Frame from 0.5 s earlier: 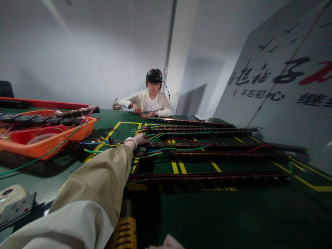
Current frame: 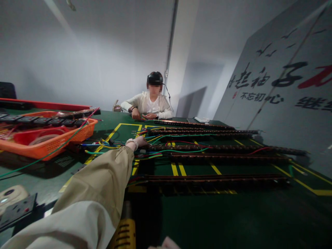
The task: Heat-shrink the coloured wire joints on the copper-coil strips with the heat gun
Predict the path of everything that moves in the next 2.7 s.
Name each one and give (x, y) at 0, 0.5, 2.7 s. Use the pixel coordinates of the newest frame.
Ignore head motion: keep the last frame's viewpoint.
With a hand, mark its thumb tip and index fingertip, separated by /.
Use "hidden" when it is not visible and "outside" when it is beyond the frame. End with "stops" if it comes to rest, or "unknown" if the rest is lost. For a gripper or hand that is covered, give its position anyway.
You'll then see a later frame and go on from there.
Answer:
copper-coil strip with long green wire: (202, 133) (209, 132) (213, 134)
left hand: (149, 143)/(146, 146) (155, 107)/(154, 113) (181, 148)/(183, 128)

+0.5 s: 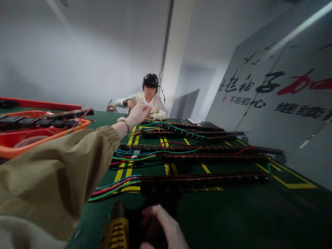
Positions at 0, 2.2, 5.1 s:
copper-coil strip with long green wire: (200, 133) (203, 136) (204, 198)
left hand: (150, 109)/(149, 114) (173, 149)/(176, 130) (55, 218)/(70, 211)

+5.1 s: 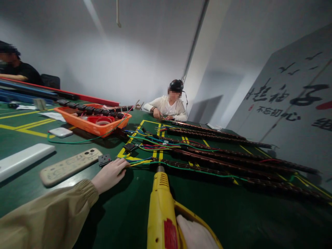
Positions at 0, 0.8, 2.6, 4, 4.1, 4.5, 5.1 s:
yellow heat gun: hidden (163, 216) (155, 213) (165, 212) (168, 211) (168, 211) (137, 213)
left hand: (126, 168)/(131, 168) (125, 160)/(129, 162) (135, 157)/(132, 167) stops

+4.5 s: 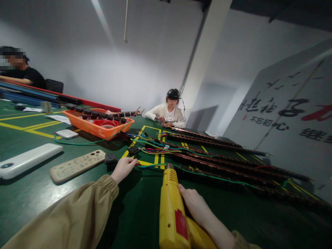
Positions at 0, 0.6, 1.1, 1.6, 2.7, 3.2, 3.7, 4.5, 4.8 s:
yellow heat gun: (173, 209) (144, 210) (142, 210) (162, 209) (176, 209) (172, 207) (155, 209) (150, 209) (161, 207)
right hand: (179, 184)/(178, 202) (152, 183)/(154, 204) (154, 190)/(154, 204) (173, 197)/(169, 206) (185, 204)/(179, 204) (183, 203)/(179, 204) (168, 205)/(163, 204) (163, 202)/(163, 201) (173, 200)/(172, 200)

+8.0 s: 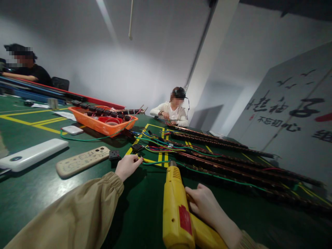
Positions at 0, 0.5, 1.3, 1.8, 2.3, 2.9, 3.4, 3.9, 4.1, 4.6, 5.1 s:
yellow heat gun: (177, 206) (176, 207) (147, 208) (159, 205) (174, 206) (170, 207) (141, 210) (145, 209) (158, 206) (178, 203) (169, 205)
right hand: (189, 197)/(188, 200) (188, 198)/(185, 200) (162, 200)/(161, 198) (175, 200)/(173, 199) (188, 199)/(186, 201) (182, 200)/(181, 201) (158, 203)/(158, 201) (162, 204)/(162, 201) (172, 202)/(171, 201) (193, 196)/(191, 199) (183, 198)/(182, 199)

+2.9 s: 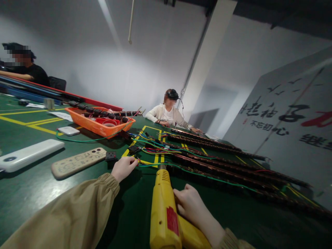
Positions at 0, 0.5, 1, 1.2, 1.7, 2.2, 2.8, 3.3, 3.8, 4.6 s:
yellow heat gun: (164, 207) (136, 210) (140, 209) (153, 206) (173, 203) (164, 206) (141, 207) (142, 206) (166, 205) (172, 205)
right hand: (177, 200)/(175, 202) (153, 203)/(153, 201) (157, 204)/(157, 201) (167, 202)/(166, 201) (187, 197)/(185, 199) (178, 199)/(176, 200) (158, 200)/(157, 198) (159, 200)/(159, 198) (181, 197)/(179, 199) (186, 199)/(182, 200)

